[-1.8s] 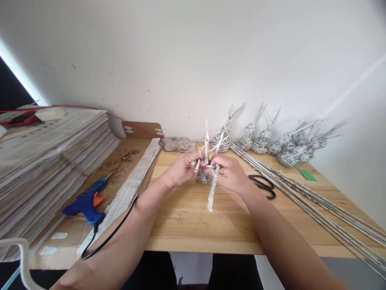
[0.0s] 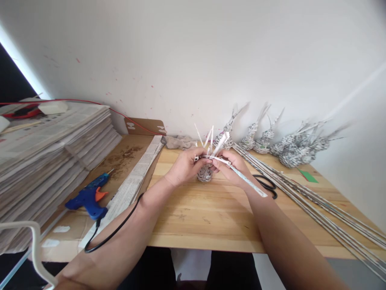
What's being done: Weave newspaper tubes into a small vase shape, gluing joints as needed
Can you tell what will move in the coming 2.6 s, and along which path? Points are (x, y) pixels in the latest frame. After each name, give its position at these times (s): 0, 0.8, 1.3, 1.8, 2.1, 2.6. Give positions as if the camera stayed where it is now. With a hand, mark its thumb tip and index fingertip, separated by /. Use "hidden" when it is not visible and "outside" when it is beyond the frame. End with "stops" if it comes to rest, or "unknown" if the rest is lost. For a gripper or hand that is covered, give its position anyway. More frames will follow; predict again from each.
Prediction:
woven newspaper vase: (206, 171) (205, 169) (201, 161) (203, 165) (205, 165) (206, 167)
blue hot glue gun: (87, 197) (87, 197) (87, 197) (82, 197) (87, 180) (247, 153)
left hand: (210, 160)/(208, 162) (209, 158)/(208, 159) (199, 148)/(197, 152) (202, 150)/(202, 152) (203, 153)/(204, 154) (202, 154)/(200, 152)
right hand: (212, 162)/(212, 159) (213, 156)/(213, 159) (210, 160)/(214, 163) (69, 220)/(87, 203) (78, 198)/(87, 179) (226, 186)/(230, 181)

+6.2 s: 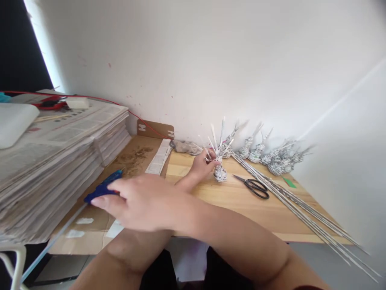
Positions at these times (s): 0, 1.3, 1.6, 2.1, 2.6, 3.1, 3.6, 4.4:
woven newspaper vase: (220, 171) (222, 174) (222, 173) (223, 174) (221, 173) (220, 174) (220, 179) (221, 180)
blue hot glue gun: (105, 188) (114, 191) stops
left hand: (219, 163)/(213, 159) (221, 163)/(217, 166) (221, 163)/(217, 166) (222, 165)/(218, 167) (222, 163)/(218, 162) (226, 160)/(218, 161) (227, 160)/(217, 160) (224, 167)/(216, 164)
right hand: (90, 212)/(110, 207) (227, 155)/(223, 155) (223, 160)/(224, 162) (226, 158)/(227, 160) (226, 158)/(227, 157) (228, 156)/(228, 158) (227, 156)/(228, 159) (225, 158)/(227, 161)

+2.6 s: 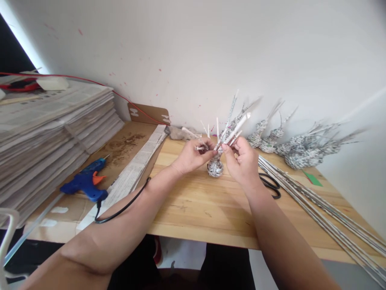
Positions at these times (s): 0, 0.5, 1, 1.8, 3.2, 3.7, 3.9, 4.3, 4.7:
woven newspaper vase: (215, 165) (213, 167) (213, 172) (215, 174) (216, 169) stops
right hand: (223, 145)/(224, 145) (225, 144)/(226, 146) (224, 144)/(226, 147) (221, 146)/(224, 150) (218, 148)/(218, 147) (218, 148)/(218, 150) (219, 146)/(220, 150) (217, 151)/(216, 151) (219, 152)/(218, 152)

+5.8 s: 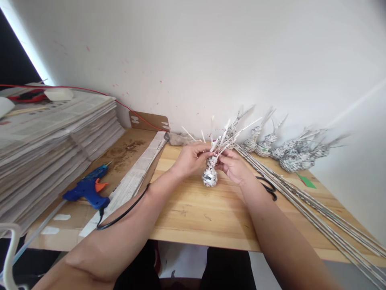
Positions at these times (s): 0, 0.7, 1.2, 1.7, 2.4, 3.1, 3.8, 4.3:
woven newspaper vase: (210, 173) (211, 171) (214, 175) (216, 178) (217, 178) (211, 181) (205, 181) (209, 183)
left hand: (213, 153)/(216, 153) (209, 151)/(210, 152) (208, 155)/(212, 157) (210, 157)/(212, 159) (213, 157)/(213, 159) (211, 153)/(213, 154) (212, 154)/(213, 156) (213, 154)/(209, 157)
right hand: (217, 155)/(216, 153) (217, 150)/(218, 151) (217, 149)/(222, 154) (217, 149)/(218, 155) (216, 151)/(220, 156) (215, 149)/(219, 153) (212, 158)/(212, 159) (210, 160)/(211, 158)

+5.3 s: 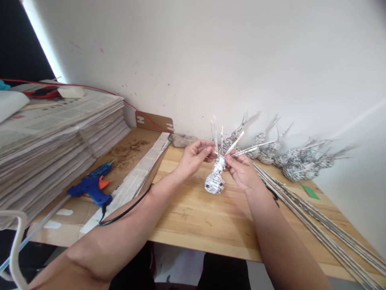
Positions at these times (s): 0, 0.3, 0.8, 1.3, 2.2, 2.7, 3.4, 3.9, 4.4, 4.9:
woven newspaper vase: (215, 179) (216, 181) (217, 185) (217, 184) (215, 186) (212, 187) (209, 184) (208, 180) (203, 171) (206, 167)
left hand: (215, 148)/(215, 147) (216, 156)/(217, 156) (214, 158)/(215, 159) (213, 161)/(217, 159) (217, 163)/(212, 165) (217, 162)/(213, 165) (216, 162)/(213, 162) (217, 155)/(210, 158) (208, 146)/(203, 147) (207, 145)/(200, 147)
right hand: (224, 156)/(227, 156) (224, 156)/(226, 158) (221, 159)/(222, 160) (218, 160)/(220, 162) (226, 153)/(220, 159) (220, 154)/(221, 161) (214, 162)/(218, 160) (233, 149)/(229, 152) (236, 148)/(232, 156) (227, 153)/(226, 159)

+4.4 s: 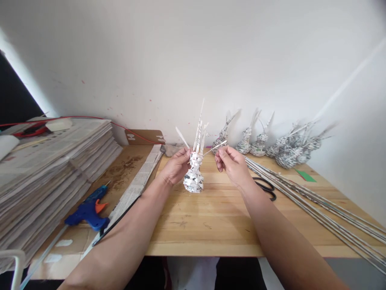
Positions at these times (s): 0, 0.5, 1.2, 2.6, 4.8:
woven newspaper vase: (194, 176) (196, 172) (196, 177) (202, 182) (201, 177)
left hand: (194, 152)/(191, 153) (193, 150)/(188, 154) (199, 156)/(199, 158) (206, 160)/(200, 160) (202, 157)/(199, 158)
right hand: (219, 149)/(218, 156) (211, 155)/(213, 161) (201, 162)/(203, 155) (207, 158)/(209, 165) (83, 225)/(90, 214)

